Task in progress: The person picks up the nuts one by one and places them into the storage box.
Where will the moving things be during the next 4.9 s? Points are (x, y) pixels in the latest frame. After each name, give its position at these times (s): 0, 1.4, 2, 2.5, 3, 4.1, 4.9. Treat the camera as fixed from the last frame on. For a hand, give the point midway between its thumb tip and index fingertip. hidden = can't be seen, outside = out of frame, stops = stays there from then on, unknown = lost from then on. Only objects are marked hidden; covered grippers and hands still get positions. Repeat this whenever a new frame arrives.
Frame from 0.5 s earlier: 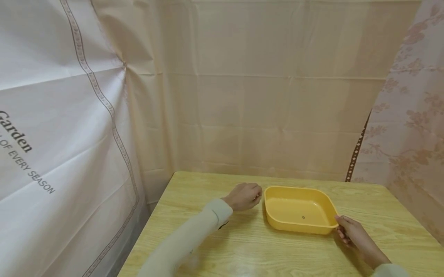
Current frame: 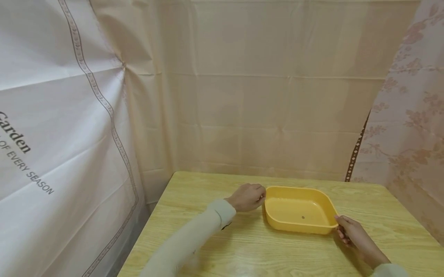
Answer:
small metal nut: (262, 198) hidden (291, 217) hidden hidden hidden hidden
left hand: (265, 197) (267, 203) (266, 203) (256, 202) (241, 203) (217, 206) (216, 207)

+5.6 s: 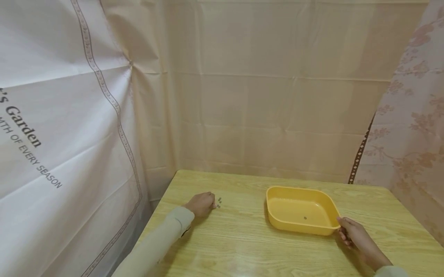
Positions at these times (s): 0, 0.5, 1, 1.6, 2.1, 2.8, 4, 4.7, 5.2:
small metal nut: hidden hidden hidden hidden hidden (221, 202) (234, 199) (244, 199) (251, 201)
left hand: (215, 206) (216, 206) (216, 204) (215, 202) (217, 201) (222, 201) (236, 198) (246, 199) (253, 200)

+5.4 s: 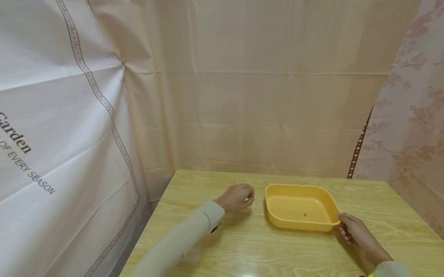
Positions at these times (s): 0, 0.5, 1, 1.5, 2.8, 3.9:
small metal nut: (252, 199) (257, 199) (263, 201) (268, 204) hidden (275, 214)
left hand: (254, 199) (259, 199) (265, 201) (269, 205) (269, 208) (251, 205)

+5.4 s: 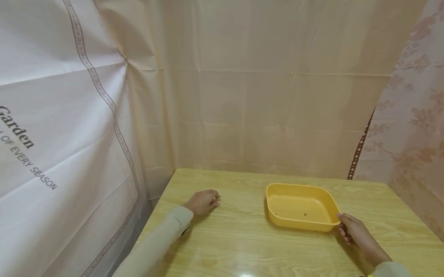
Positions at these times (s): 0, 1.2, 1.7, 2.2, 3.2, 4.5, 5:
small metal nut: hidden hidden hidden hidden (220, 199) (238, 197) (242, 198)
left hand: (220, 202) (217, 206) (216, 206) (217, 203) (222, 200) (239, 197) (244, 197)

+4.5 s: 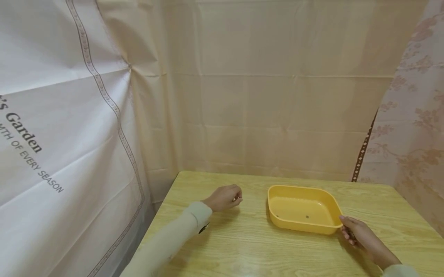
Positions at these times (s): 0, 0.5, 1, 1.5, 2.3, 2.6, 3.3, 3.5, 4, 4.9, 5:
small metal nut: (240, 199) (245, 200) (248, 200) (256, 201) (265, 202) (269, 203) (275, 206) (276, 207) (279, 209) hidden hidden
left hand: (242, 199) (246, 200) (249, 200) (257, 200) (267, 202) (270, 204) (276, 207) (278, 207) (280, 210) stops

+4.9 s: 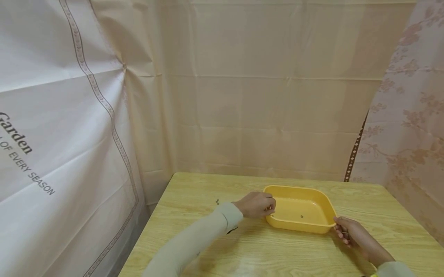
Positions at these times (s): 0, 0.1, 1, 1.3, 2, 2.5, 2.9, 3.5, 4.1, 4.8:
left hand: (274, 212) (273, 212) (257, 207) (246, 206) (222, 204) (218, 207) (216, 207) (218, 209) (217, 206) (216, 205)

